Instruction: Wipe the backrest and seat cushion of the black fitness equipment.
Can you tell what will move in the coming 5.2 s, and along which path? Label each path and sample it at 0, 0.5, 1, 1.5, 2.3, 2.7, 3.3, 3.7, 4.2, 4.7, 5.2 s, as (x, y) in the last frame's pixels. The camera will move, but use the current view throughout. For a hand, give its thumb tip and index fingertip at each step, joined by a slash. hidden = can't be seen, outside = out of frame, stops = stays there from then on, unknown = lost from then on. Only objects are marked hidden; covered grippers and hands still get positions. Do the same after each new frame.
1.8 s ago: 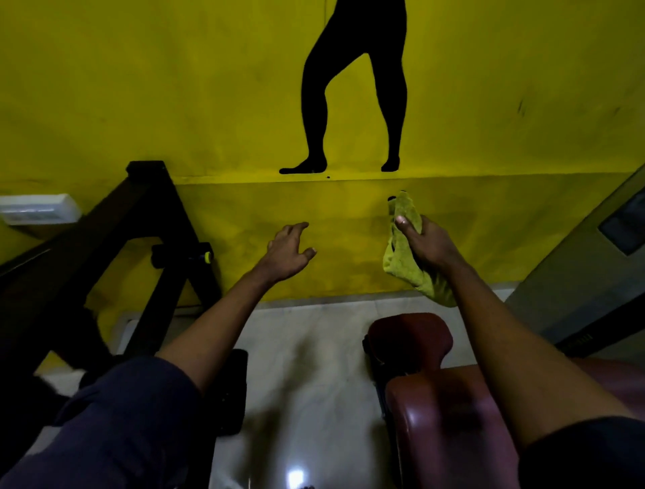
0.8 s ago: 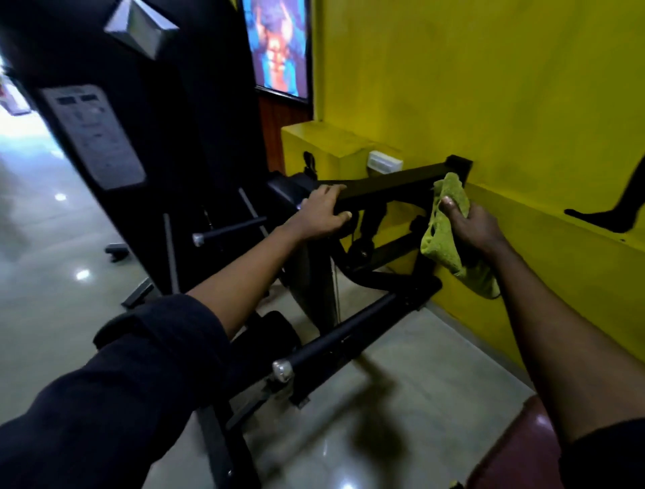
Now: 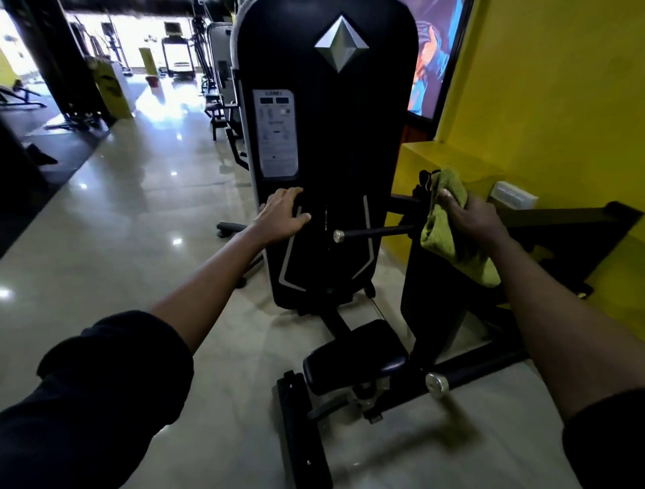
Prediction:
yellow-green cleaning cloth: (448, 230) (469, 189) (470, 227) (470, 226) (464, 225) (468, 225) (442, 207) (434, 214) (431, 225) (468, 240) (471, 258)
left hand: (309, 215)/(299, 190) (336, 201)/(333, 180) (363, 187)/(368, 169) (415, 192)/(429, 179) (433, 191)/(445, 187) (432, 189)/(445, 187) (450, 152)/(453, 186) (458, 147)/(464, 184) (442, 160)/(447, 188) (448, 198)/(465, 197) (451, 205)/(466, 199)
right hand: (445, 187)/(451, 201) (462, 165)/(488, 177) (449, 209)/(474, 207) (457, 205)/(482, 206) (466, 203)/(495, 215) (472, 203)/(501, 217) (434, 199)/(461, 199) (421, 218)/(436, 198) (420, 225)/(441, 210) (472, 230)/(503, 248) (486, 249)/(514, 264)

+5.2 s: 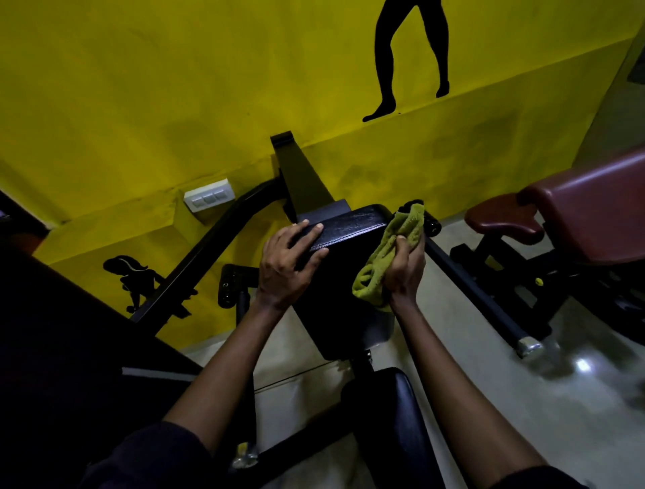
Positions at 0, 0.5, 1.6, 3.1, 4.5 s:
yellow-green cleaning cloth: (389, 257) (392, 283) (367, 290) (334, 337) (323, 352)
left hand: (321, 246)/(314, 225) (325, 249)/(313, 224) (287, 257)/(289, 234) (300, 311)/(295, 278) (312, 316)/(308, 300)
right hand: (400, 236)/(412, 221) (404, 265)/(401, 264) (372, 277)/(380, 280) (331, 340)/(354, 324) (347, 339)/(339, 341)

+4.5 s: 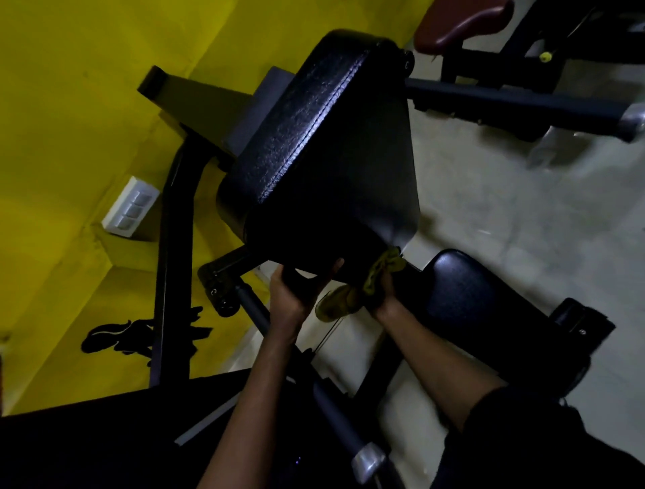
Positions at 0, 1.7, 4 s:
yellow-green cleaning cloth: (365, 287) (414, 207) (428, 275)
left hand: (336, 265)/(316, 249) (360, 227)/(379, 161) (379, 248)/(393, 202)
right hand: (382, 258)/(374, 265) (417, 182)/(414, 184) (428, 247)/(432, 243)

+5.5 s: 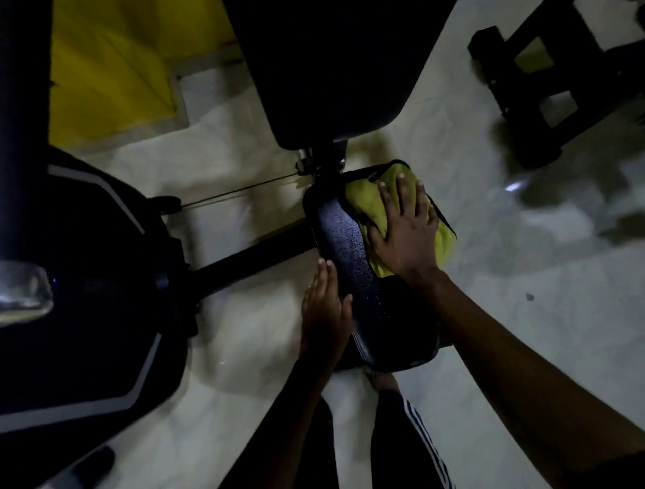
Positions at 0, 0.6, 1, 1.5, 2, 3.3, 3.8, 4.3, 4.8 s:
yellow-green cleaning cloth: (398, 217) (370, 222) (343, 222) (385, 206) (398, 220) (397, 298) (388, 327) (420, 341) (423, 350)
left hand: (350, 296)/(329, 264) (359, 324)/(338, 302) (361, 326)/(344, 305) (361, 327)/(343, 304) (361, 326)/(342, 303) (320, 358)/(319, 342) (303, 344)/(304, 330) (347, 317)/(338, 300) (355, 321)/(336, 301)
right hand: (370, 226)/(386, 188) (329, 246)/(323, 212) (311, 258)/(303, 232) (353, 220)/(364, 185) (382, 219)/(403, 184) (367, 320)/(358, 277) (359, 373)/(352, 343) (402, 374)/(384, 346) (420, 343)/(438, 307)

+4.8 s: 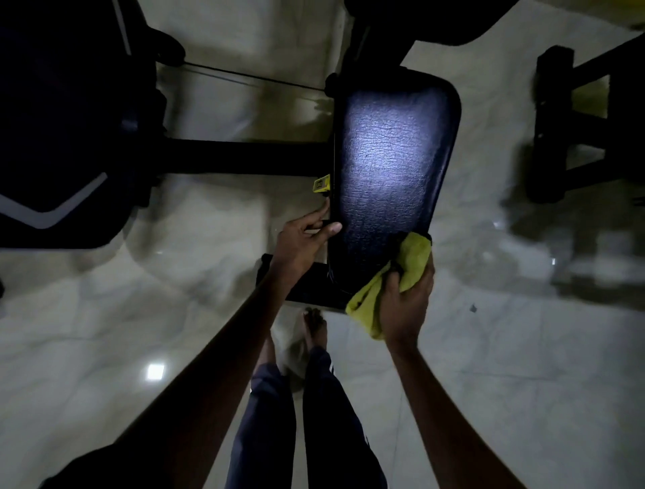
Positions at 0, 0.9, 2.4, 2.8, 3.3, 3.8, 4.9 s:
yellow-green cleaning cloth: (391, 284) (358, 345) (360, 167) (364, 139) (365, 110) (404, 104) (436, 204)
left hand: (338, 227)/(325, 203) (334, 232)/(325, 214) (341, 276)/(319, 246) (343, 258)/(327, 231) (349, 226)/(328, 185) (361, 226)/(340, 164) (386, 212)/(364, 161)
right hand: (393, 274)/(424, 250) (348, 320)/(378, 300) (317, 201)/(327, 175) (316, 164)/(334, 142) (312, 120)/(337, 99) (369, 89)/(388, 72) (451, 181)/(442, 178)

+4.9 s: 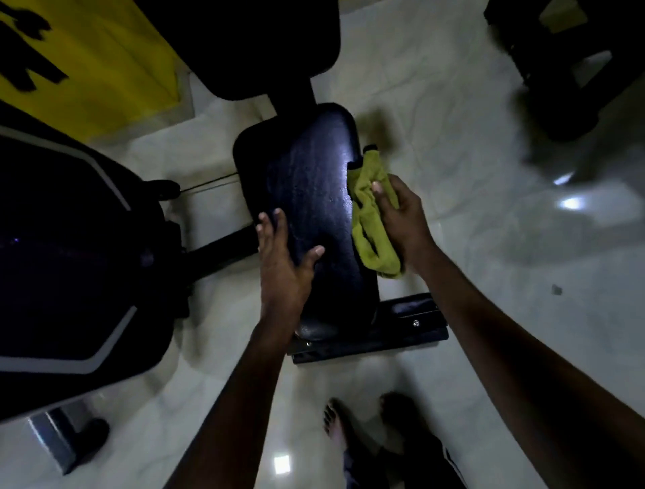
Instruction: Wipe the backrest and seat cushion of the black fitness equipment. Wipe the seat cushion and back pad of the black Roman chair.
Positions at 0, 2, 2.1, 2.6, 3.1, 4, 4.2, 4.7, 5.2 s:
yellow-green cleaning cloth: (373, 214) (308, 420) (299, 391) hidden hidden hidden hidden hidden hidden
left hand: (321, 246)/(276, 210) (185, 320)/(188, 295) (142, 338)/(147, 305) unknown
right hand: (373, 186)/(367, 186) (252, 359)/(249, 377) (205, 353)/(239, 346) unknown

